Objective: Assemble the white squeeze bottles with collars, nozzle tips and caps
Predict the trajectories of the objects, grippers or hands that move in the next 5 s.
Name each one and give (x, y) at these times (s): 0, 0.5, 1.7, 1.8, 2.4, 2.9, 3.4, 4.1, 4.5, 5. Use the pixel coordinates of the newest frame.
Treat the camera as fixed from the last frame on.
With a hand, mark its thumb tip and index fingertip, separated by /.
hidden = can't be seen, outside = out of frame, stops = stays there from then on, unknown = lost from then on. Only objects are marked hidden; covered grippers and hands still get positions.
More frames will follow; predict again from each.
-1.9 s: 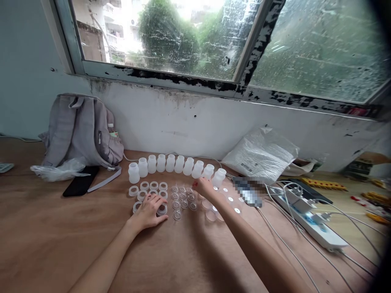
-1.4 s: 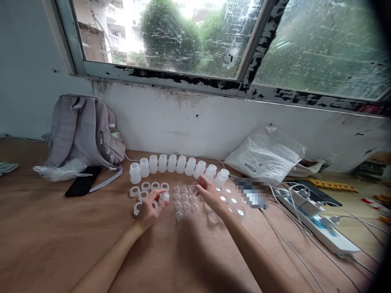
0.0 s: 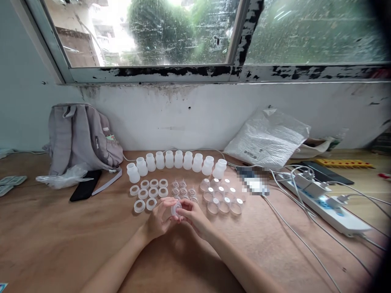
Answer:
white squeeze bottle: (133, 173) (133, 173) (133, 173) (133, 173) (133, 173) (133, 173) (133, 173) (133, 173) (133, 173) (161, 198)
white collar ring: (176, 210) (178, 208) (175, 207) (174, 207) (174, 209) (173, 207) (172, 206) (178, 199) (178, 200) (183, 194)
clear nozzle tip: (177, 210) (178, 210) (175, 209) (174, 209) (175, 213) (175, 200) (177, 203) (183, 200) (184, 200) (188, 196)
left hand: (176, 217)/(177, 203) (177, 213)/(180, 203) (174, 208)/(176, 207) (173, 207)/(176, 205) (174, 208)/(174, 207) (172, 207)/(172, 200) (167, 204)/(172, 195) (149, 180)/(139, 170) (138, 175)/(131, 173) (161, 203)/(160, 190)
right hand: (177, 209)/(177, 206) (178, 208)/(182, 208) (176, 208)/(177, 209) (176, 206)/(177, 208) (176, 208)/(177, 210) (180, 203)/(179, 197) (179, 202)/(184, 204) (186, 196)/(187, 201) (186, 197)/(187, 201) (191, 194)/(191, 194)

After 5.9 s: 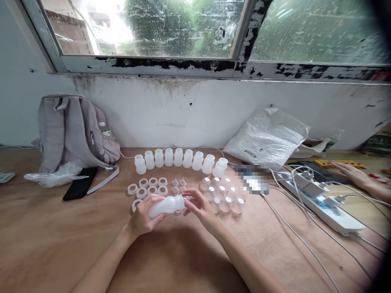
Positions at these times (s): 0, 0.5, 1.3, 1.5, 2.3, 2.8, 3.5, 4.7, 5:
white squeeze bottle: (164, 207) (164, 209) (166, 211) (165, 212) (166, 209) (169, 212) (177, 226) (173, 210) (173, 208)
white collar ring: (180, 202) (180, 206) (182, 208) (181, 210) (183, 205) (184, 206) (190, 213) (182, 198) (181, 195)
clear nozzle tip: (185, 200) (186, 204) (187, 208) (187, 208) (189, 204) (190, 203) (196, 209) (186, 193) (185, 191)
left hand: (164, 213)/(164, 199) (165, 211)/(165, 202) (168, 216)/(168, 204) (168, 216)/(168, 204) (170, 214)/(169, 200) (171, 218)/(169, 204) (178, 227)/(183, 229) (176, 214)/(175, 213) (177, 213)/(174, 211)
right hand: (186, 201)/(184, 195) (183, 211)/(180, 199) (186, 205)/(181, 203) (184, 211)/(181, 206) (182, 213)/(179, 199) (182, 205)/(183, 206) (186, 207)/(192, 213) (216, 193)/(217, 198) (212, 199)/(213, 203)

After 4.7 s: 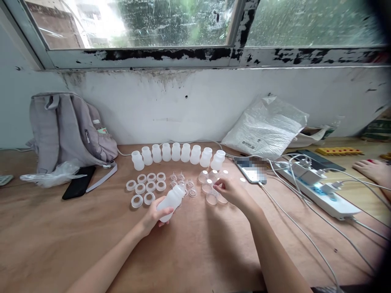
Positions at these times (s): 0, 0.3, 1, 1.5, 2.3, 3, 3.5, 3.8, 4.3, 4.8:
white squeeze bottle: (170, 203) (170, 201) (165, 197) (167, 197) (164, 201) (168, 213) (169, 215) (172, 213) (146, 183) (125, 166)
white collar ring: (179, 191) (179, 189) (173, 190) (177, 189) (178, 195) (184, 210) (184, 213) (187, 209) (147, 167) (120, 159)
clear nozzle tip: (183, 186) (182, 185) (176, 187) (181, 185) (183, 192) (190, 209) (190, 212) (193, 207) (147, 160) (119, 155)
clear plastic cap: (211, 198) (209, 199) (193, 183) (192, 181) (184, 192) (192, 209) (190, 212) (193, 207) (147, 160) (119, 155)
left hand: (174, 207)/(173, 206) (174, 207)/(172, 205) (172, 206)/(169, 193) (171, 205)/(168, 194) (168, 206)/(166, 194) (173, 220)/(173, 206) (174, 222)/(172, 210) (176, 221)/(176, 209) (143, 183)/(151, 183) (133, 172)/(129, 167)
right hand: (213, 185)/(215, 190) (209, 192)/(211, 195) (198, 184)/(197, 179) (200, 181)/(198, 177) (189, 187)/(189, 189) (190, 186)/(182, 201) (184, 195)/(184, 205) (187, 189)/(186, 200) (195, 181)/(191, 188) (191, 184)/(190, 192)

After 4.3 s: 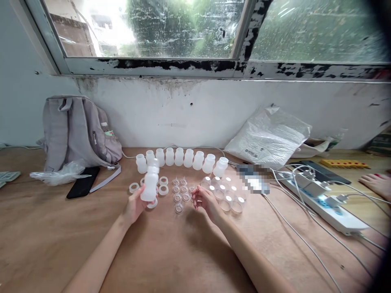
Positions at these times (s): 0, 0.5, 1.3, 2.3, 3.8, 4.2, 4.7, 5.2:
white squeeze bottle: (150, 186) (130, 168) (132, 169) stops
white collar ring: (153, 170) (126, 161) (129, 162) stops
white collar ring: (152, 203) (152, 203) (152, 203) (165, 203) (180, 208) (181, 206) (181, 208) (181, 210)
clear nozzle tip: (153, 164) (125, 157) (128, 158) stops
clear plastic cap: (153, 163) (125, 157) (128, 158) stops
left hand: (147, 186)/(155, 186) (137, 174)/(133, 169) (138, 175)/(127, 166) (171, 205)/(168, 200) (176, 203)/(181, 199) (180, 207)/(183, 202) (180, 213)/(183, 205) (181, 217)/(182, 202)
right hand: (199, 186)/(194, 194) (194, 190)/(193, 197) (187, 199)/(189, 207) (182, 211)/(182, 206) (183, 207)/(182, 199) (184, 206)/(185, 207) stops

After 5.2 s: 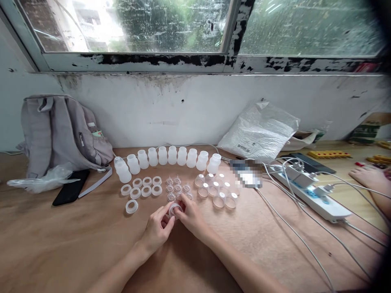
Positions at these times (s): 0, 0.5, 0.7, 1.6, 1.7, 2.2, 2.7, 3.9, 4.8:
white squeeze bottle: (133, 164) (133, 164) (133, 164) (133, 164) (133, 164) (133, 164) (133, 164) (160, 199) (163, 202)
white collar ring: (174, 210) (176, 211) (176, 211) (164, 209) (164, 209) (165, 207) (178, 194) stops
clear nozzle tip: (175, 211) (177, 212) (177, 211) (170, 209) (170, 209) (170, 207) (182, 196) (184, 194) (183, 192)
left hand: (174, 218)/(175, 202) (176, 218)/(177, 202) (177, 219)/(178, 203) (165, 204)/(168, 202) (162, 202)/(168, 203) (167, 201)/(170, 205) (155, 178)/(149, 168) (164, 203)/(163, 193) (163, 208)/(162, 195)
right hand: (178, 209)/(180, 209) (180, 210)/(181, 209) (179, 210)/(181, 209) (172, 205)/(172, 214) (172, 205)/(174, 214) (173, 203)/(177, 213) (184, 193)/(186, 202) (186, 191)/(186, 199) (186, 191)/(187, 194)

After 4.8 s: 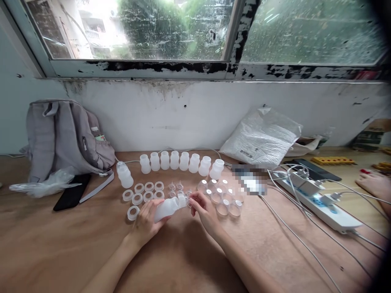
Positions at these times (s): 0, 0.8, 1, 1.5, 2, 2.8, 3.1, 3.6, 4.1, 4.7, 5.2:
white squeeze bottle: (166, 209) (165, 213) (166, 214) (165, 214) (166, 217) (169, 223) (174, 243) (177, 232) (169, 216) (163, 210) (164, 212)
white collar ring: (181, 201) (180, 208) (180, 208) (179, 207) (179, 206) (179, 206) (184, 218) (185, 217) (178, 205) (176, 202) (179, 205)
clear nozzle tip: (187, 199) (186, 205) (186, 206) (184, 203) (184, 201) (183, 202) (187, 212) (188, 212) (182, 200) (182, 199) (185, 202)
clear plastic cap: (206, 197) (206, 197) (206, 197) (206, 197) (206, 197) (206, 197) (206, 197) (206, 197) (206, 197) (198, 191) (188, 200)
left hand: (166, 215)/(165, 202) (166, 218)/(168, 203) (167, 219)/(169, 203) (166, 219)/(168, 202) (169, 216)/(171, 208) (176, 223)/(176, 217) (178, 238)/(187, 236) (182, 245)/(182, 228) (172, 222)/(166, 207) (167, 214)/(164, 203) (167, 218)/(165, 205)
right hand: (190, 199)/(191, 201) (188, 199)/(193, 211) (188, 197)/(194, 211) (187, 200)/(192, 210) (186, 205)/(184, 199) (183, 211)/(179, 202) (183, 216)/(173, 213) (177, 216)/(178, 217) (201, 191)/(200, 191) (202, 190)/(202, 189) (192, 195)/(190, 198)

